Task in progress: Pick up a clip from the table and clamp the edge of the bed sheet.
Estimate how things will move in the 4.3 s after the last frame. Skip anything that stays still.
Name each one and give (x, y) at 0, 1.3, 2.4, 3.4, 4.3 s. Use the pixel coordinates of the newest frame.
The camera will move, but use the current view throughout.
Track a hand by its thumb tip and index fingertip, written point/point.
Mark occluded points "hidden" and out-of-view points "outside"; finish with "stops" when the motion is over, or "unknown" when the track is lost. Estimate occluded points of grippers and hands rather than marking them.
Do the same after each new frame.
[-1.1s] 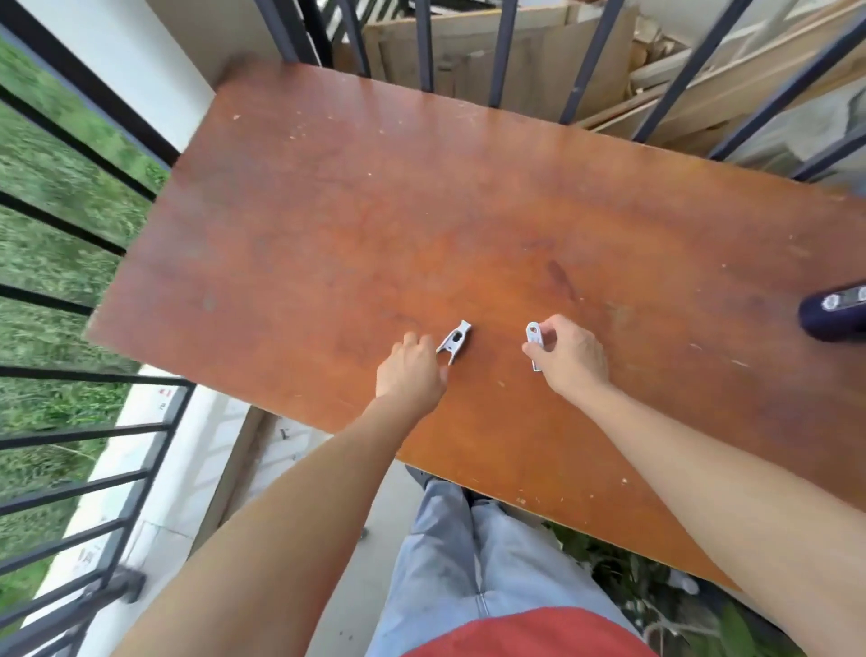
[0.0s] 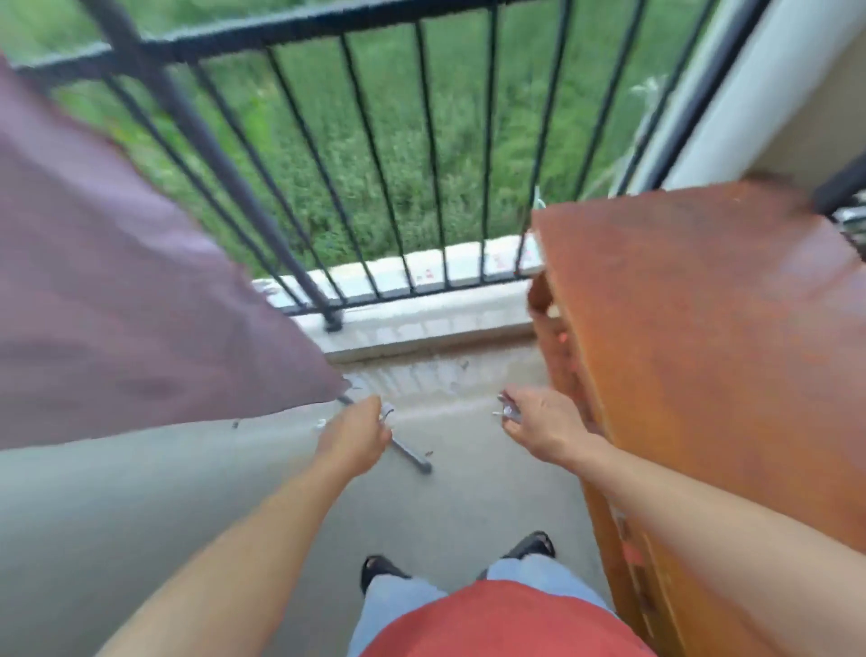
gray plastic clip: (507, 409) outside outside hidden outside
gray plastic clip: (386, 410) outside outside outside outside
pink patterned bed sheet: (122, 298) (122, 298) (122, 298) (122, 298) outside
left hand: (379, 423)/(376, 416) outside outside outside outside
right hand: (506, 415)/(502, 402) outside outside outside outside

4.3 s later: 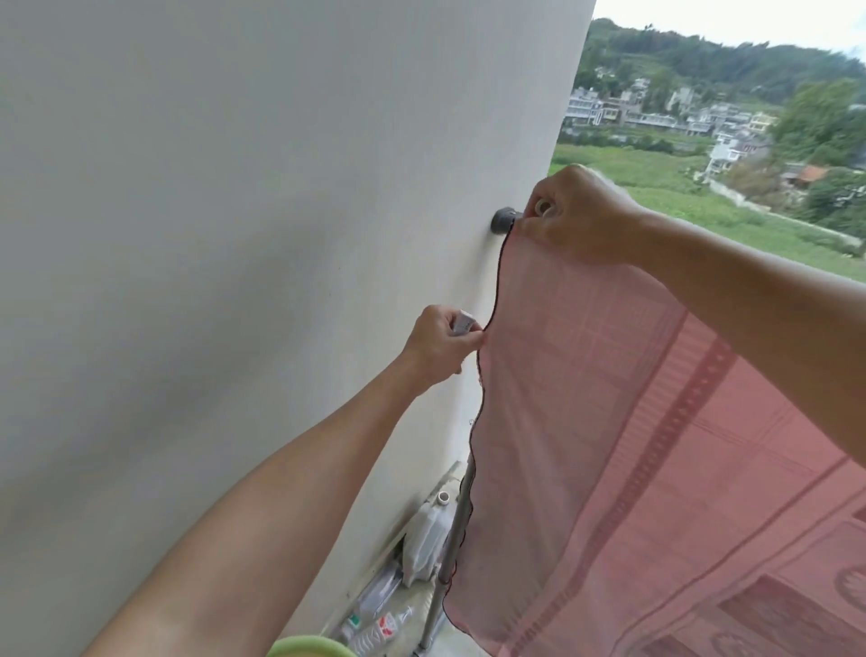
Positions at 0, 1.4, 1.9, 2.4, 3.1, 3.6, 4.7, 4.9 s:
gray plastic clip: (544, 207) (594, 201) (565, 283) (598, 314) (579, 347) stops
gray plastic clip: (463, 325) (508, 327) (529, 334) (549, 339) (495, 416) (443, 473) (505, 422) (507, 383)
pink patterned bed sheet: (656, 454) (712, 457) (714, 449) (735, 461) (696, 504) stops
left hand: (480, 337)/(474, 347) (547, 331)/(548, 333) (568, 335)/(567, 332) (586, 339)/(588, 336) (507, 384)/(500, 392) (450, 466)/(448, 464) (466, 509)/(463, 493) (508, 512)/(491, 476)
right hand: (514, 224)/(527, 228) (570, 204)/(582, 197) (553, 274)/(558, 261) (582, 303)/(589, 296) (573, 285)/(581, 273) (529, 425)/(537, 427) (499, 431)/(514, 416) (499, 385)/(508, 365)

